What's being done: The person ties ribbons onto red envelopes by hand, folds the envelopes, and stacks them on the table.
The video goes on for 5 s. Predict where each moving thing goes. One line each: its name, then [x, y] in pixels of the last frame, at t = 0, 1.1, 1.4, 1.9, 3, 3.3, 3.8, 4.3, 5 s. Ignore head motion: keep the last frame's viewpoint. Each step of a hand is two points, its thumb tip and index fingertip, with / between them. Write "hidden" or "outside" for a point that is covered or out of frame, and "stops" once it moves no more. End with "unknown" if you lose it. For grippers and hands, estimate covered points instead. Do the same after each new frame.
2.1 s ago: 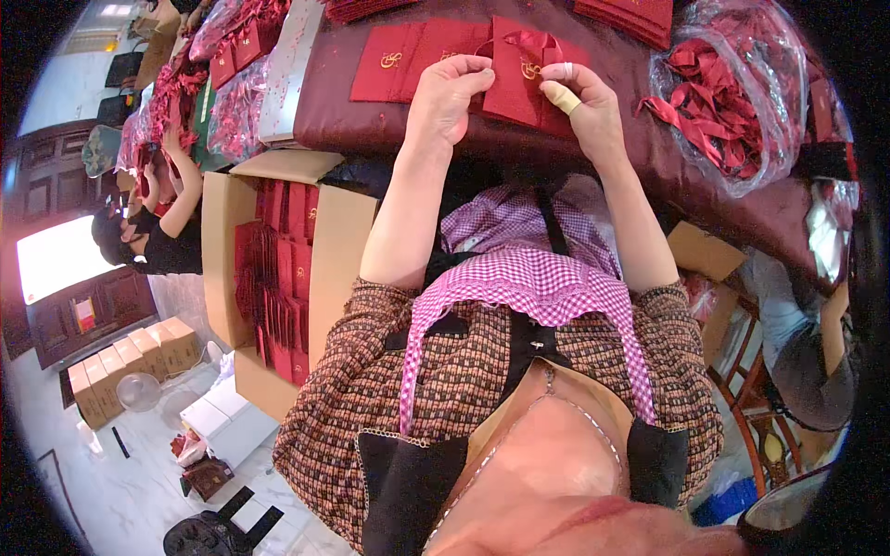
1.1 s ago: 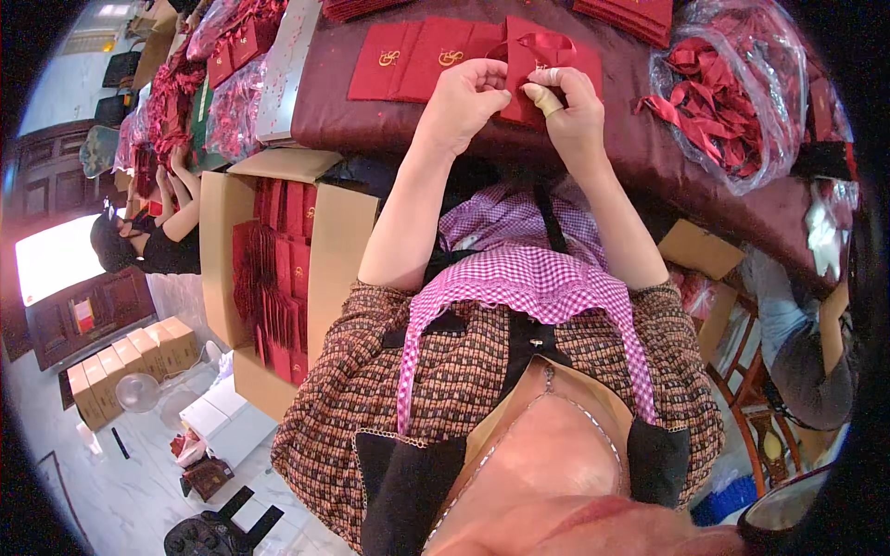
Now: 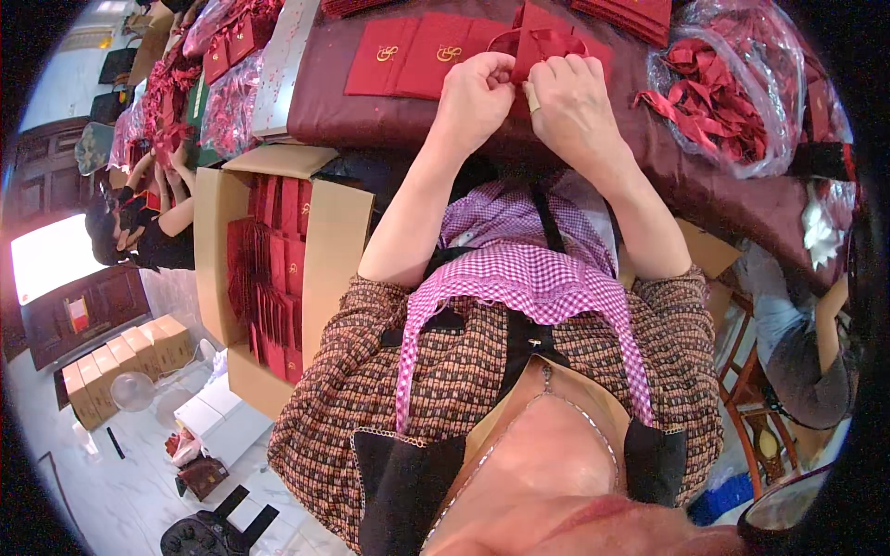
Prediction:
red paper bag with gold logo: [556, 56] [570, 59] [563, 59] [565, 125] [557, 139] [558, 129] [528, 105] [541, 82] [530, 98]
red satin ribbon: [553, 39] [563, 48] [559, 44] [532, 67] [485, 68] [524, 64] [513, 64] [459, 32] [463, 36]
left hand: [512, 85]/[515, 64] [513, 80]/[517, 62] [503, 77]/[506, 60] [517, 83]/[522, 67] [416, 30]/[430, 28] [472, 68]/[485, 66] [468, 50]/[494, 55] [484, 57]/[488, 62] [486, 65]/[484, 55]
right hand: [532, 85]/[540, 84] [526, 87]/[538, 84] [535, 90]/[541, 80] [548, 77]/[546, 61] [576, 112]/[575, 109] [580, 96]/[581, 88] [557, 169]/[553, 93] [626, 89]/[629, 66] [586, 67]/[584, 52]

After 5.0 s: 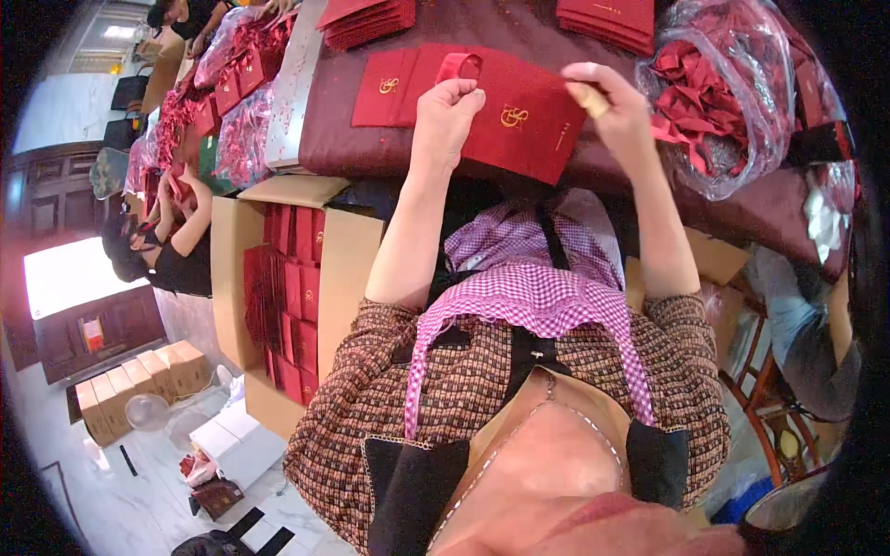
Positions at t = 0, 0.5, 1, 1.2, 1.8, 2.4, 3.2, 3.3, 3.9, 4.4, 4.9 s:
red paper bag with gold logo: [526, 121] [514, 137] [514, 140] [517, 141] [519, 145] [530, 137] [540, 134] [542, 134] [534, 150] [555, 137] [535, 132]
red satin ribbon: [459, 65] [459, 72] [460, 72] [462, 70] [465, 68] [470, 64] [483, 68] [488, 69] [484, 71] [517, 74] [482, 73]
red satin ribbon: [659, 128] [609, 126] [609, 124] [609, 124] [608, 107] [622, 111] [645, 118] [548, 103] [597, 141] [547, 89] [558, 92]
left hand: [482, 93]/[480, 82] [481, 99]/[480, 84] [486, 101]/[488, 85] [492, 101]/[493, 84] [492, 101]/[491, 85] [499, 96]/[496, 79] [500, 99]/[506, 88] [506, 100]/[512, 91] [489, 92]/[495, 92] [494, 115]/[485, 106] [487, 113]/[476, 116]
right hand: [575, 87]/[572, 72] [517, 97]/[517, 86] [515, 97]/[516, 89] [517, 97]/[519, 89] [516, 99]/[517, 91] [513, 87]/[516, 77] [532, 85]/[528, 75] [539, 68]/[527, 56] [537, 86]/[530, 88] [551, 71]/[540, 69] [615, 111]/[612, 93]

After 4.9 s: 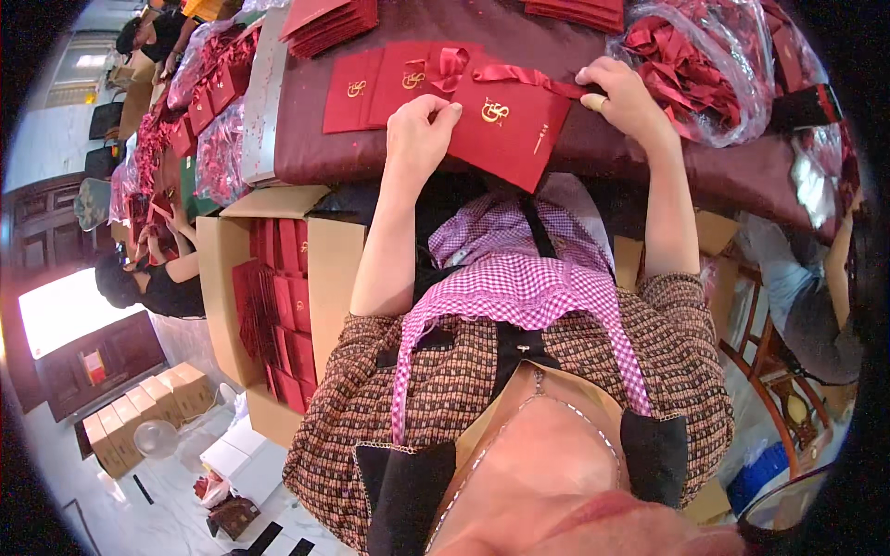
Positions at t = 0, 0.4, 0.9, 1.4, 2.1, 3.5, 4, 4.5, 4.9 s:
red paper bag with gold logo: [508, 121] [510, 114] [507, 107] [506, 91] [503, 90] [506, 97] [505, 98] [507, 95] [509, 88]
red satin ribbon: [528, 78] [528, 64] [503, 66] [496, 67] [494, 66] [490, 71] [488, 73] [490, 68] [493, 65]
left hand: [456, 107]/[446, 110] [455, 103]/[452, 105] [458, 116]/[461, 98] [459, 116]/[461, 101] [458, 113]/[458, 96] [465, 121]/[465, 100] [468, 122]/[466, 100] [466, 118]/[464, 95] [468, 114]/[466, 96]
right hand: [589, 92]/[583, 73] [612, 82]/[601, 64] [556, 102]/[552, 88] [501, 122]/[502, 107] [493, 120]/[494, 111] stops

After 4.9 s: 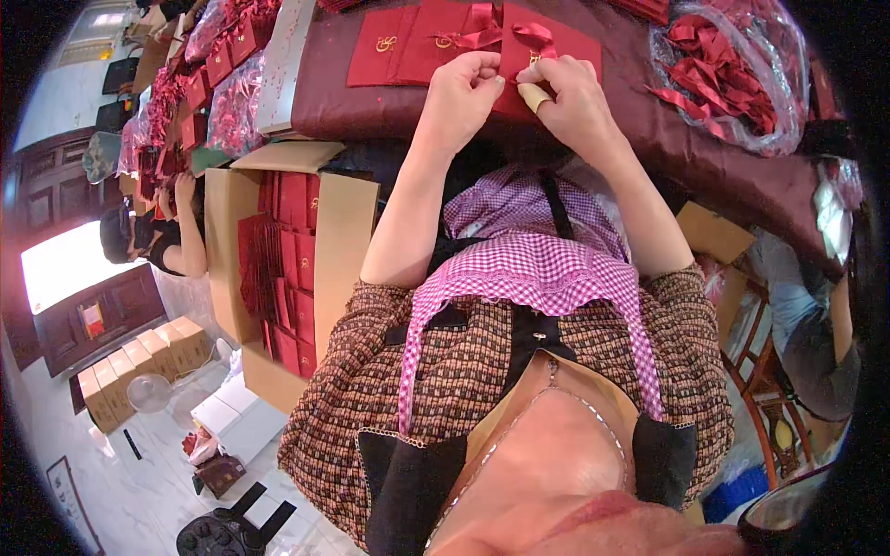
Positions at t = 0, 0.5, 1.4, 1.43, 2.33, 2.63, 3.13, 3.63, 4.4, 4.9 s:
red paper bag with gold logo: [548, 58] [554, 43] [585, 48] [587, 48] [547, 220] [575, 127] [550, 90] [539, 86] outside outside
red satin ribbon: [481, 24] [491, 24] [520, 18] [521, 18] hidden hidden [495, 15] [475, 21] hidden hidden
red satin ribbon: [534, 33] [541, 30] [565, 38] [567, 38] [522, 141] [498, 67] [558, 44] [551, 36] outside outside
left hand: [502, 79]/[501, 61] [506, 74]/[508, 59] [518, 79]/[524, 68] [517, 79]/[523, 69] [502, 130]/[499, 132] [427, 64]/[429, 52] [495, 80]/[509, 70] [492, 90]/[506, 79] [508, 12]/[527, 22] outside
right hand: [526, 85]/[529, 81] [520, 78]/[523, 75] [545, 86]/[553, 86] [545, 87]/[554, 86] [550, 191]/[551, 187] [584, 77]/[587, 76] [589, 7]/outside [589, 17]/[583, 4] [677, 41]/outside outside

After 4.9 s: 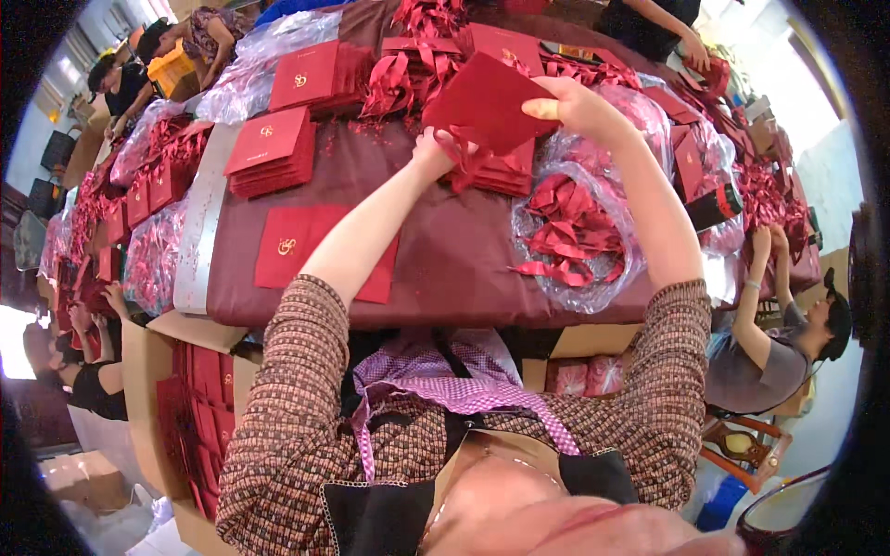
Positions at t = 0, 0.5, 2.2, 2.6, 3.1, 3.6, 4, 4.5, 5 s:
red paper bag with gold logo: [492, 106] [564, 53] [511, 164] stops
red paper bag with gold logo: [348, 250] [348, 250] [348, 250] [348, 250] [371, 236] [409, 260] [417, 270] [422, 277] [424, 282]
red satin ribbon: hidden hidden hidden hidden [518, 279] [496, 288] [492, 286] [493, 287] [428, 242]
left hand: [481, 156]/[464, 143] [495, 162]/[465, 142] [354, 177]/[351, 161] [292, 223]/[284, 219] [348, 204]/[330, 196] [386, 229]/[384, 212] [399, 240]/[403, 226] [399, 248]/[408, 232] [402, 253]/[407, 239]
right hand: [550, 118]/[541, 97] [586, 52]/[576, 30] [546, 204]/[543, 189] [550, 235]/[552, 225] [448, 253]/[452, 244] [422, 241]/[426, 236] stops

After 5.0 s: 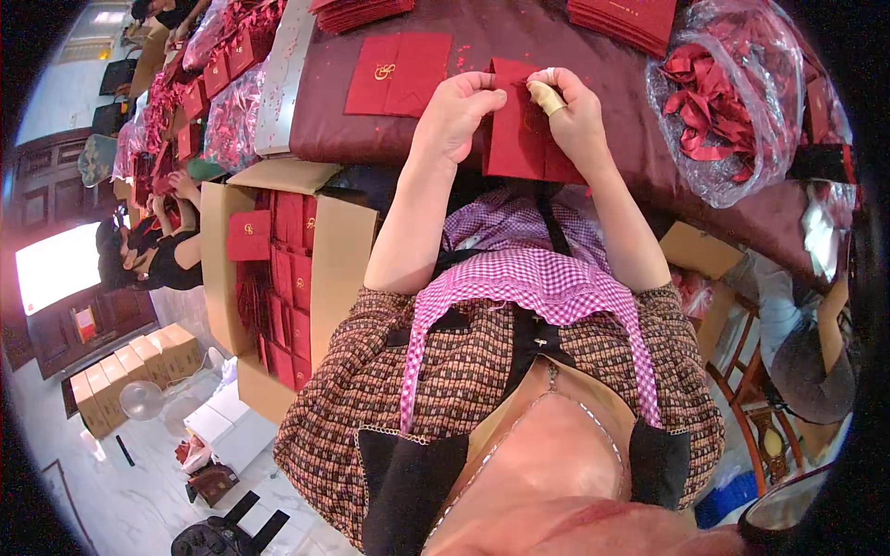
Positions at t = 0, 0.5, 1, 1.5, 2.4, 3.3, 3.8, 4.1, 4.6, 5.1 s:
red paper bag with gold logo: [531, 128] [532, 131] [536, 138] [543, 133] [534, 155] [526, 104] [528, 100] [530, 92] [528, 90] [533, 86]
red satin ribbon: [534, 86] [527, 84] [563, 124] [598, 170] [491, 82] [548, 89] [543, 88] [520, 67] [523, 66] [528, 64]
left hand: [504, 96]/[509, 82] [506, 97]/[509, 77] [508, 95]/[510, 76] [506, 86]/[511, 74] [424, 65]/[431, 67] [480, 94]/[475, 92] [482, 90]/[472, 84] [481, 93]/[479, 89] [487, 109]/[487, 91] [493, 109]/[493, 90]
right hand: [534, 85]/[534, 81] [527, 86]/[530, 82] [524, 92]/[528, 88] [539, 84]/[536, 73] [564, 97]/[559, 91] [593, 127]/[568, 118] [568, 125]/[566, 112] [528, 112]/[527, 100] [519, 109]/[518, 99] [520, 110]/[523, 102]

